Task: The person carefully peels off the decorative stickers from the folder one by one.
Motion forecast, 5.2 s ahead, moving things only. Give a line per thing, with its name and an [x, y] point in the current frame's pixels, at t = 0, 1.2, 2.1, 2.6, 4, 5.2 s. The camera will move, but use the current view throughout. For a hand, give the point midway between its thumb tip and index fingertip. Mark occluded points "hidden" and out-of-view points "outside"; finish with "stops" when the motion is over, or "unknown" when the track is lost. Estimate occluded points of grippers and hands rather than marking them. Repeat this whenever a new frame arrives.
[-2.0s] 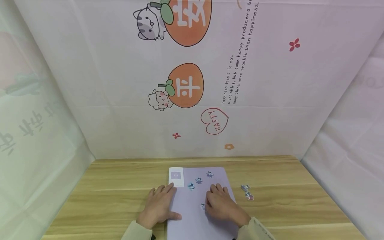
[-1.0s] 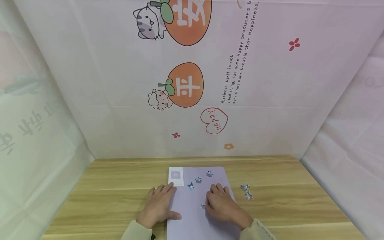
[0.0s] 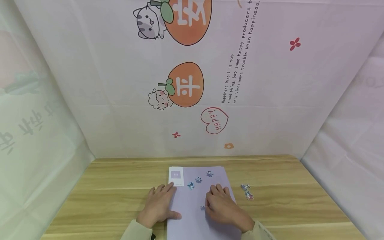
white and purple cartoon sticker: [203, 208] [214, 201] [237, 191] [249, 188] [255, 191] [257, 193]
right hand: [211, 209] [222, 201] [244, 191] [256, 189] [264, 191] [267, 190]

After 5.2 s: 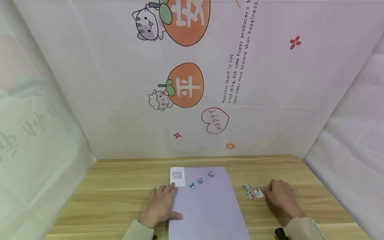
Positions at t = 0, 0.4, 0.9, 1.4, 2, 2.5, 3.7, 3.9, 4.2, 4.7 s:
right hand: [269, 191] [268, 190] [266, 187] [256, 184] [245, 188] [238, 189] [216, 191] [213, 190] [209, 189] [202, 190]

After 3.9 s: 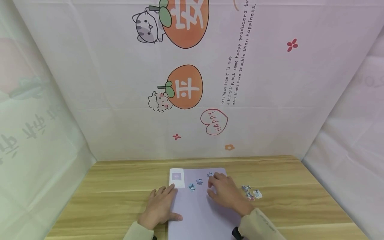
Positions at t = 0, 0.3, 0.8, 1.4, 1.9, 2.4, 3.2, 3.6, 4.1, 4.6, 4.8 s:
right hand: [213, 190] [208, 189] [201, 190] [196, 190] [195, 188] stops

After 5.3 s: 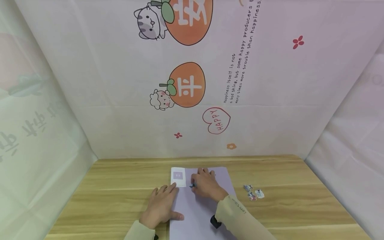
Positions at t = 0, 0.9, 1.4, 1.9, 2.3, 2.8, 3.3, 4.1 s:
teal cartoon sticker: [193, 186] [193, 187] [193, 187] [194, 188] [194, 191] [195, 192] [198, 193] [215, 197]
right hand: [196, 188] [198, 185] [200, 186] [201, 188] [201, 191] [203, 192] [206, 192] [222, 196]

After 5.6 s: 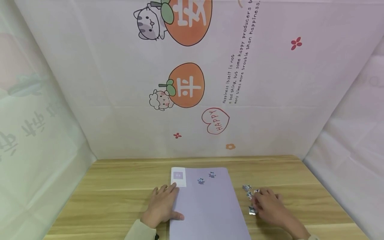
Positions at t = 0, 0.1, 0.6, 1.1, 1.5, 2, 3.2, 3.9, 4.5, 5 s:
right hand: [258, 208] [258, 208] [255, 210] [257, 207] [260, 203] [256, 201] [216, 188] [208, 186] [206, 182] [205, 182]

